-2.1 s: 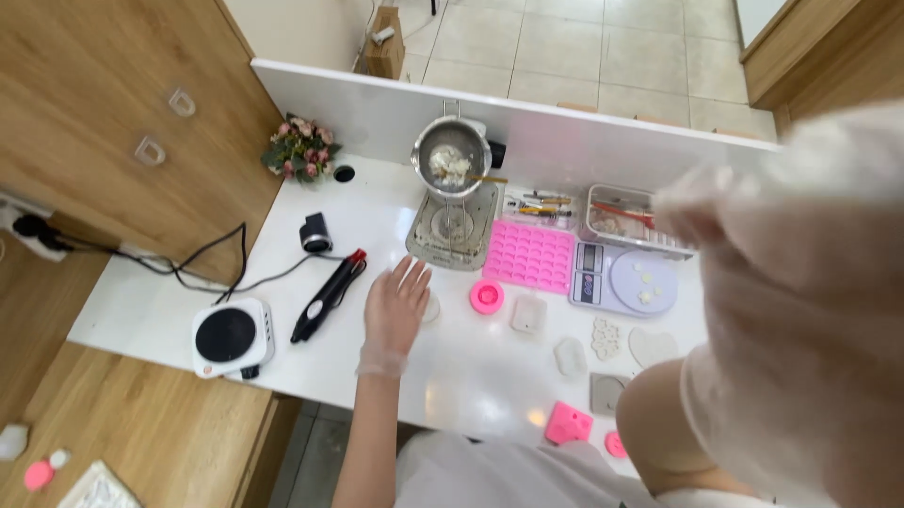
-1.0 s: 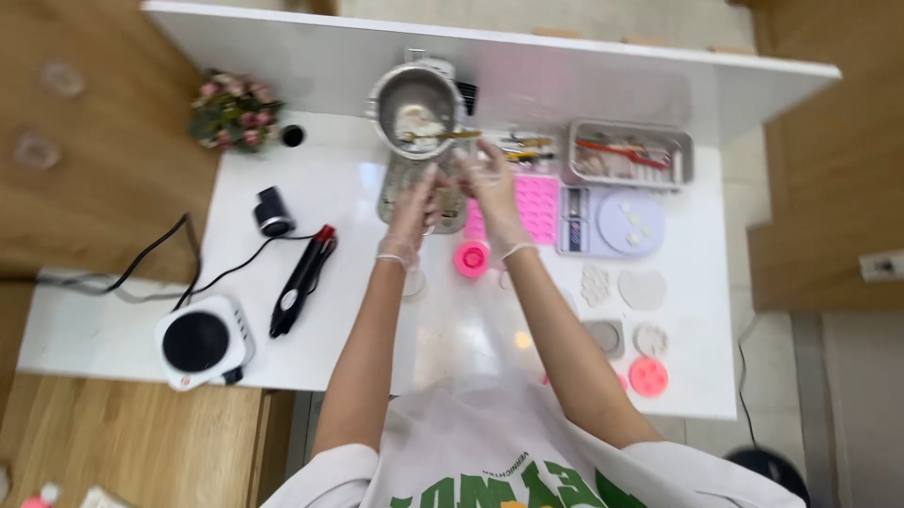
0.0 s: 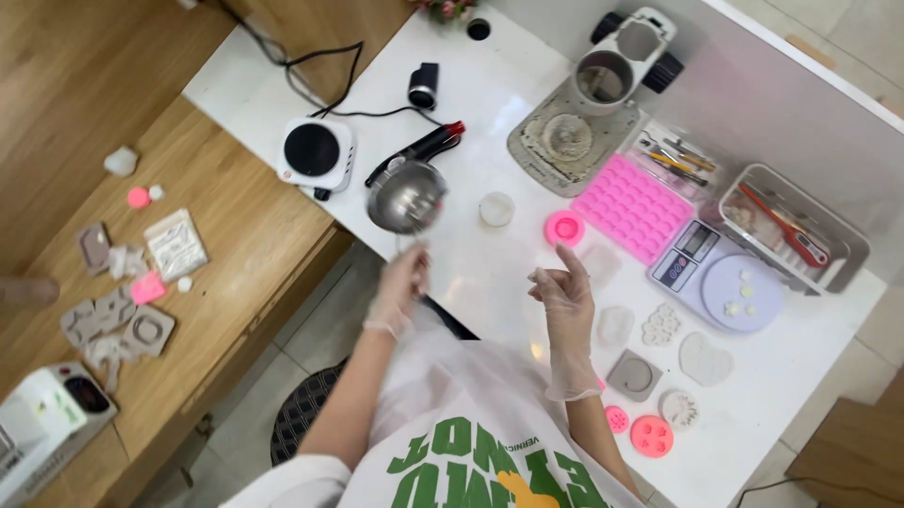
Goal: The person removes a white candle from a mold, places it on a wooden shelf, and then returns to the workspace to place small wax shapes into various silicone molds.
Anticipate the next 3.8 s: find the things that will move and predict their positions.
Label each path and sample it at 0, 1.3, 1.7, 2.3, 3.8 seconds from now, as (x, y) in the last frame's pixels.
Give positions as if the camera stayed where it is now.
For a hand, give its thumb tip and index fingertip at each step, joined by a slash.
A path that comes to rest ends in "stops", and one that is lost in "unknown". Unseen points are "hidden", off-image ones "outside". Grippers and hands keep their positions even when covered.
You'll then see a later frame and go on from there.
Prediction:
steel melting pot with wire handle: (405, 196) (311, 186) (272, 200) stops
small cream wax flower: (749, 309) (749, 309) (749, 309) (749, 309) (709, 301)
left hand: (421, 245)/(424, 264) (313, 235)/(314, 243) (371, 222)/(364, 211) (450, 289)/(440, 269) (683, 268)/(707, 295)
right hand: (540, 276)/(558, 247) (555, 298)/(562, 286) (653, 353)/(659, 342) (687, 319)/(710, 310) (684, 315)/(724, 307)

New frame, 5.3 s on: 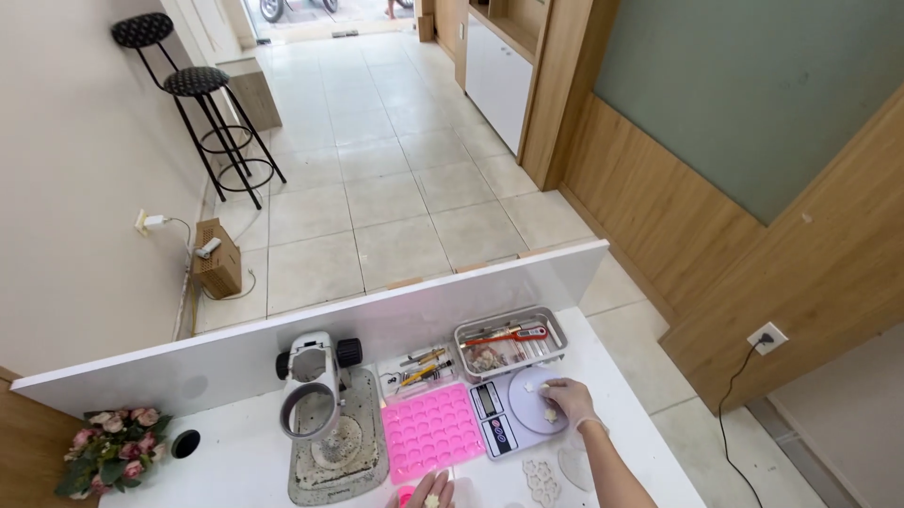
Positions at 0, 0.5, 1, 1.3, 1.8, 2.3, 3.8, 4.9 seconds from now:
small cream wax flower: (431, 501) outside outside (534, 492) (520, 462) hidden (553, 368) (553, 368)
left hand: (395, 489)/(436, 468) (403, 498)/(442, 481) outside/(479, 492) (481, 500)/(507, 478) (472, 475)/(498, 454) (478, 463)/(508, 449) outside/(445, 494) outside
right hand: (540, 392)/(543, 386) (557, 416)/(560, 407) (567, 397)/(565, 386) (554, 374)/(552, 364) (541, 372)/(538, 350) (517, 475)/(510, 456) (553, 338)/(555, 329) (498, 406)/(526, 365)

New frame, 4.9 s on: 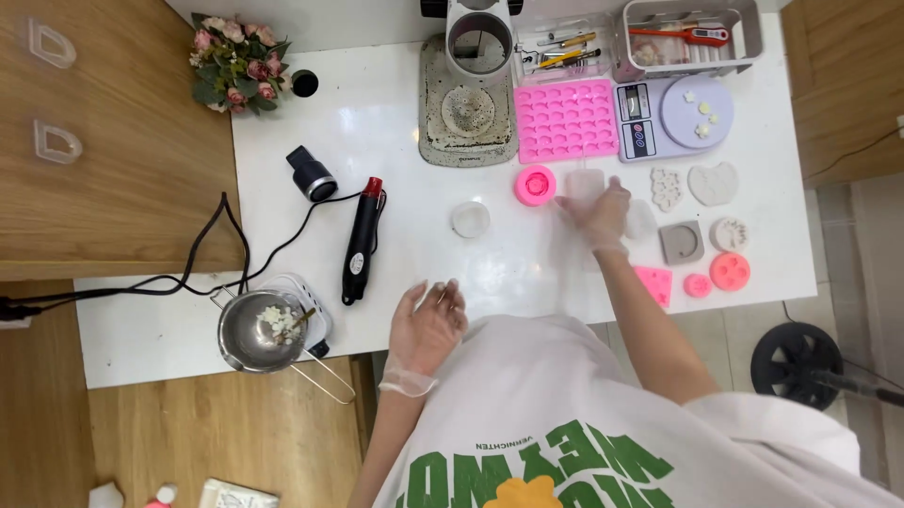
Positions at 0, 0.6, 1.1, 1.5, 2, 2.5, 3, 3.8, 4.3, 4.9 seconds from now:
translucent block mold with wick: (585, 188) (563, 205) (526, 251) (525, 259) (502, 270) (496, 274) (492, 278) (480, 281) (549, 302) (549, 302)
translucent oval silicone mold: (640, 219) (640, 219) (640, 219) (640, 219) (640, 219) (640, 219) (640, 219) (653, 313) (691, 348) (656, 441)
left hand: (425, 286)/(436, 293) (409, 281)/(423, 284) (501, 250)/(501, 215) (514, 269)/(504, 224) (494, 282)/(484, 241) (484, 282)/(475, 249) (478, 273)/(473, 254) (470, 285)/(453, 264) (514, 305)/(497, 276) (494, 348)/(493, 332)
right hand: (559, 203)/(615, 177) (585, 213)/(561, 194) (509, 287)/(561, 253) (530, 302)/(532, 280) (506, 311)/(508, 291) (499, 312)/(502, 297) (501, 314)/(497, 299) (536, 297)/(577, 268) (521, 306)/(555, 283) (591, 364)/(623, 359)

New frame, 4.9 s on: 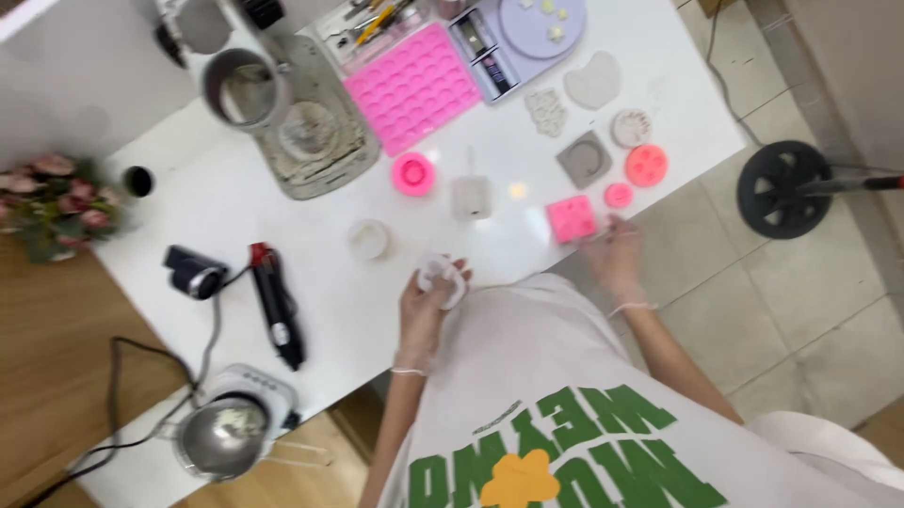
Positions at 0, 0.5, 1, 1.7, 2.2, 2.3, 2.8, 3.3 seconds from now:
translucent oval silicone mold: (441, 281) (474, 320) (550, 304) (566, 222) (510, 233) (504, 233) (506, 227) (520, 218)
pink square silicone mold: (571, 219) (597, 224) (600, 239) (558, 223) stops
round white flower mold: (630, 128) (630, 128) (630, 128) (662, 112) (544, 126) (506, 144) (475, 156) (475, 156)
left hand: (449, 277)/(448, 263) (481, 296)/(483, 291) (509, 282)/(511, 274) (518, 235)/(510, 234) (503, 234)/(492, 236) (503, 233)/(491, 236) (496, 227)/(498, 224) (502, 218)/(503, 215)
right hand: (575, 240)/(606, 217) (577, 241)/(626, 221) (578, 263)/(615, 225) (603, 147)/(615, 109) (546, 154)/(532, 111) (517, 165)/(492, 128) (565, 166)/(577, 123) (555, 153)/(567, 122)

